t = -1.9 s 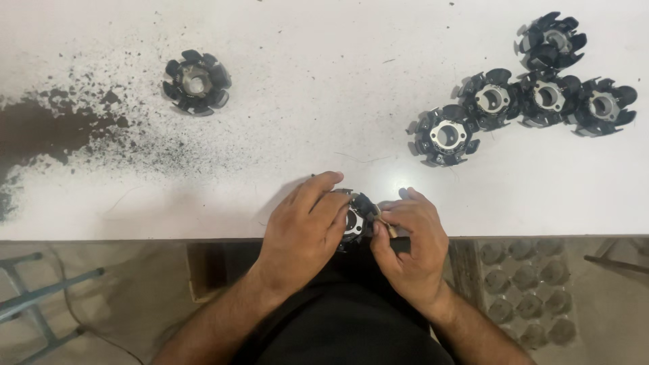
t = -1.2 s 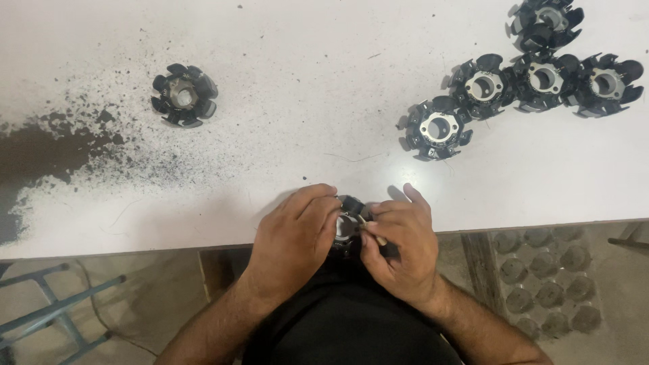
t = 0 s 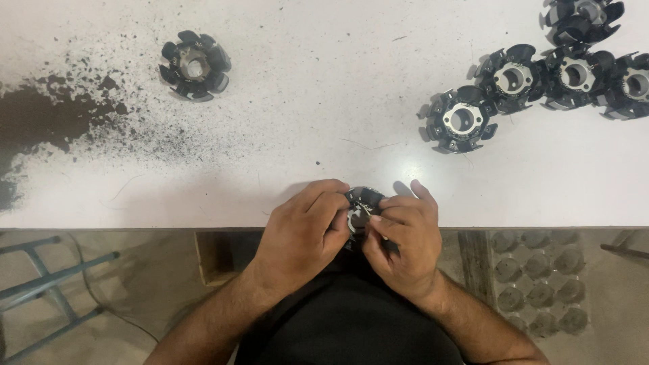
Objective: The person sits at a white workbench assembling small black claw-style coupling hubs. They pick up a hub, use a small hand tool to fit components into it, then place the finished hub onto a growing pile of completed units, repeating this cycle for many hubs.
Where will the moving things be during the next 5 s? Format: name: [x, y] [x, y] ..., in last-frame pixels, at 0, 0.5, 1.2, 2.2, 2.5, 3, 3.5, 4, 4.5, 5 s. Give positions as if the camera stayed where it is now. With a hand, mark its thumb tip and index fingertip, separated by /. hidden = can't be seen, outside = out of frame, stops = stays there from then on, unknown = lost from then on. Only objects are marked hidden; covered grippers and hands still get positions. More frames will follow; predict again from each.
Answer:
small blade tool: [375, 220] [405, 206] [459, 332] [361, 346] [363, 347] [365, 354] [383, 347] [354, 341] outside outside
black claw hub: [360, 216] [379, 210] [477, 287] stops
black claw hub: [195, 66] [195, 66] [282, 244] [330, 282] [330, 283] [335, 283] [324, 297] [316, 300] [263, 330] [259, 345]
left hand: [346, 215]/[342, 205] [280, 235]/[279, 234] [287, 329]/[265, 240] [324, 333]/[317, 322] [335, 322]/[327, 315] [324, 313]/[319, 310] [293, 325]/[274, 312] [297, 319]/[289, 300] [236, 360]/[236, 339] outside/[223, 342]
right hand: [369, 224]/[375, 221] [389, 200]/[395, 194] [458, 330]/[488, 336] [352, 336]/[354, 336] [352, 337]/[355, 336] [352, 338]/[355, 343] [370, 336]/[380, 338] [343, 329]/[348, 331] [280, 362]/outside outside

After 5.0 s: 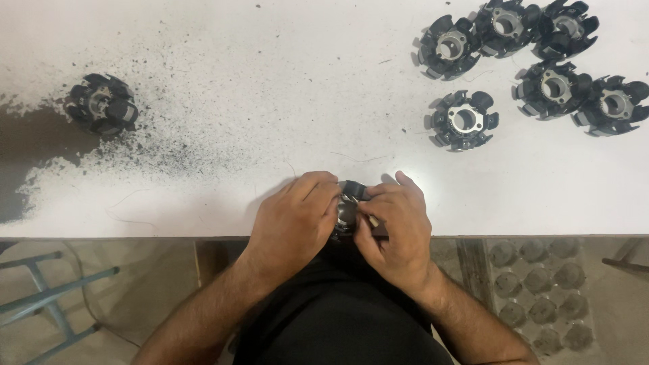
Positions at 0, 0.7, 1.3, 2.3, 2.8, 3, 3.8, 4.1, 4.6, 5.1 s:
small blade tool: [369, 217] [363, 220] [480, 174] [432, 202] [411, 213] [410, 211] [412, 212] [410, 211] [413, 201] [415, 198]
black claw hub: [345, 209] [343, 209] [456, 174] [498, 157] stops
black claw hub: [101, 103] [101, 103] [164, 102] [348, 198] [360, 202] [362, 202] [368, 198] [370, 197] [366, 199] [363, 200]
left hand: [337, 205]/[335, 189] [333, 211]/[332, 196] [219, 125]/[169, 81] [382, 208]/[386, 193] [381, 204]/[381, 193] [383, 207]/[382, 198] [382, 198]/[379, 196] [382, 198]/[379, 196] [383, 194]/[377, 178] [373, 195]/[376, 182]
right hand: [359, 216]/[363, 206] [353, 217]/[356, 208] [470, 173]/[481, 164] [427, 209]/[439, 198] [400, 210]/[408, 202] [399, 210]/[406, 201] [401, 210]/[409, 200] [401, 209]/[406, 199] [404, 199]/[412, 191] [405, 195]/[413, 187]

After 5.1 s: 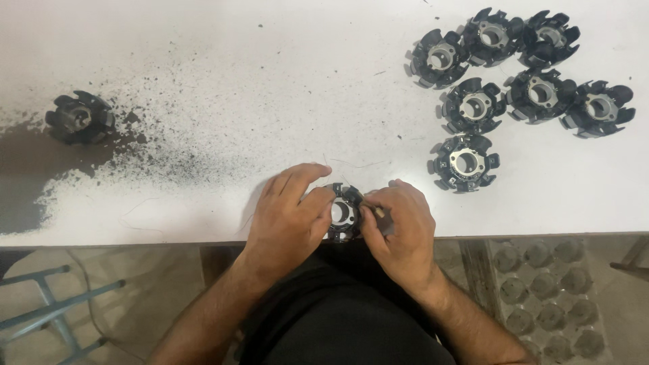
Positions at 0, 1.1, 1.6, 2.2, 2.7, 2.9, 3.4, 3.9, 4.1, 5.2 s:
small blade tool: [375, 210] [362, 226] [359, 217] [489, 150] [482, 148] [484, 148] [397, 213] [363, 226] [363, 225] [372, 217]
black claw hub: [339, 212] [340, 218] [340, 215] [462, 152] stops
black claw hub: [79, 118] [79, 118] [79, 118] [86, 116] [186, 127] [250, 162] [337, 208] stops
left hand: [329, 207]/[331, 193] [329, 216]/[326, 206] [323, 211]/[318, 195] [138, 134]/[41, 94] [206, 155]/[189, 76] [275, 191]/[247, 123] [349, 222]/[343, 202] [336, 217]/[331, 205] [343, 222]/[339, 211] [337, 210]/[329, 187]
right hand: [365, 207]/[371, 198] [354, 223]/[357, 216] [353, 220]/[353, 209] [482, 151]/[490, 151] [476, 151]/[486, 148] [478, 150]/[487, 146] [396, 221]/[404, 209] [356, 226]/[359, 213] [355, 223]/[359, 213] [364, 217]/[372, 208]

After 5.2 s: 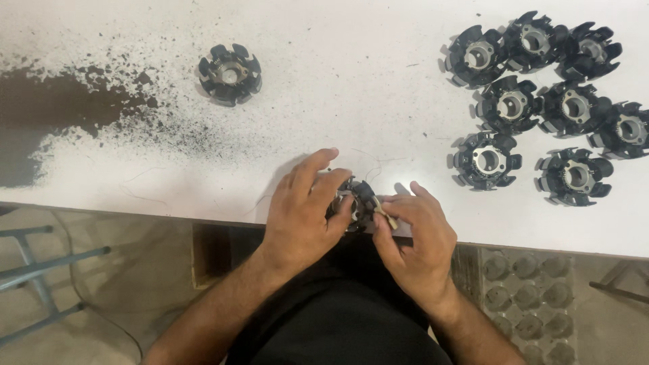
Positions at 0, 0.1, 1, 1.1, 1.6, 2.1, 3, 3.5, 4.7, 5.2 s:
small blade tool: [385, 214] [383, 210] [371, 216] [373, 217] [368, 209] [447, 184] [370, 207] [355, 208] [359, 209] [363, 200]
black claw hub: [350, 205] [348, 206] [350, 209] [350, 210] [354, 210] [431, 92] stops
black claw hub: [229, 74] [229, 74] [229, 74] [229, 74] [229, 74] [232, 78] [327, 196] stops
left hand: [349, 202]/[344, 177] [345, 196]/[343, 181] [339, 201]/[338, 187] [336, 202]/[333, 192] [340, 215]/[337, 205] [260, 117]/[201, 25] [329, 210]/[336, 192] [329, 195]/[326, 184] [334, 197]/[326, 193] [325, 190]/[323, 173]
right hand: [377, 213]/[387, 205] [376, 207]/[384, 200] [363, 216]/[368, 206] [366, 218]/[370, 207] [362, 213]/[366, 206] [442, 187]/[455, 181] [370, 215]/[375, 205] [350, 207]/[355, 198] [350, 206]/[355, 199] [357, 197]/[362, 192]

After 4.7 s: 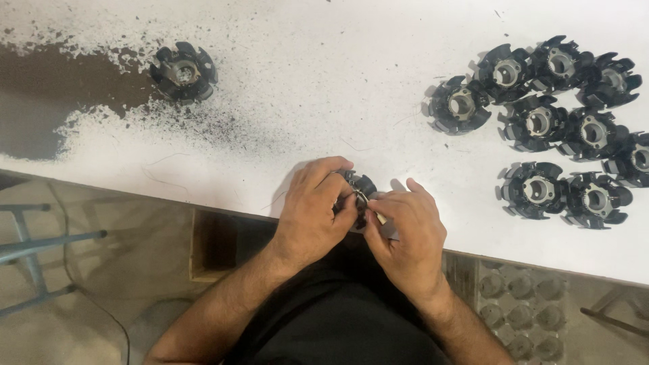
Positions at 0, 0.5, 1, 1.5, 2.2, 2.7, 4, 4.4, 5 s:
small blade tool: [377, 214] [382, 205] [377, 211] [373, 213] [368, 215] [426, 199] [395, 219] [414, 214] [470, 166]
black claw hub: [350, 198] [350, 202] [352, 205] [352, 205] [351, 205] [399, 190] [458, 156] stops
black claw hub: [184, 72] [184, 72] [184, 72] [184, 72] [184, 72] [184, 72] [355, 200] [354, 205] [351, 212]
left hand: [351, 200]/[344, 196] [344, 192]/[345, 175] [348, 198]/[348, 181] [341, 195]/[339, 183] [336, 198]/[336, 185] [323, 193]/[322, 188] [360, 214]/[363, 194] [367, 217]/[356, 198] [434, 150]/[432, 142]
right hand: [368, 210]/[375, 204] [376, 202]/[383, 197] [370, 211]/[377, 202] [364, 214]/[371, 205] [361, 214]/[366, 206] [413, 186]/[418, 180] [390, 222]/[401, 211] [410, 220]/[423, 213] [461, 163]/[469, 157]

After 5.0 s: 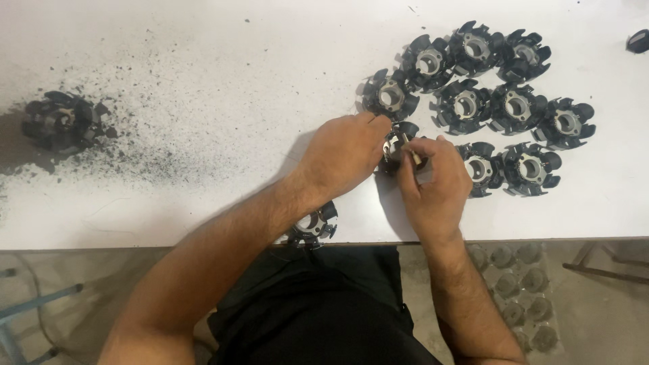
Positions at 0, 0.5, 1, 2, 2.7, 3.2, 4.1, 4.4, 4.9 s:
small blade tool: [414, 156] [415, 156] [353, 228] [354, 232] [357, 240] [358, 240] [358, 238] [355, 232] [367, 217]
black claw hub: [309, 221] [309, 221] [314, 217] [325, 216] [328, 217] [329, 217] [328, 216] [329, 214] [316, 220]
left hand: [380, 145]/[376, 139] [376, 138]/[372, 135] [318, 224]/[309, 208] [324, 218]/[319, 212] [327, 220]/[322, 212] [326, 219]/[321, 213] [327, 223]/[324, 219] [326, 220]/[324, 214] [303, 215]/[294, 191]
right hand: [406, 154]/[410, 147] [407, 150]/[409, 146] [352, 236]/[356, 225] [345, 230]/[349, 222] [351, 238]/[356, 230] [350, 240]/[355, 232] [350, 237]/[351, 228] [347, 227]/[349, 222] [364, 218]/[371, 211]

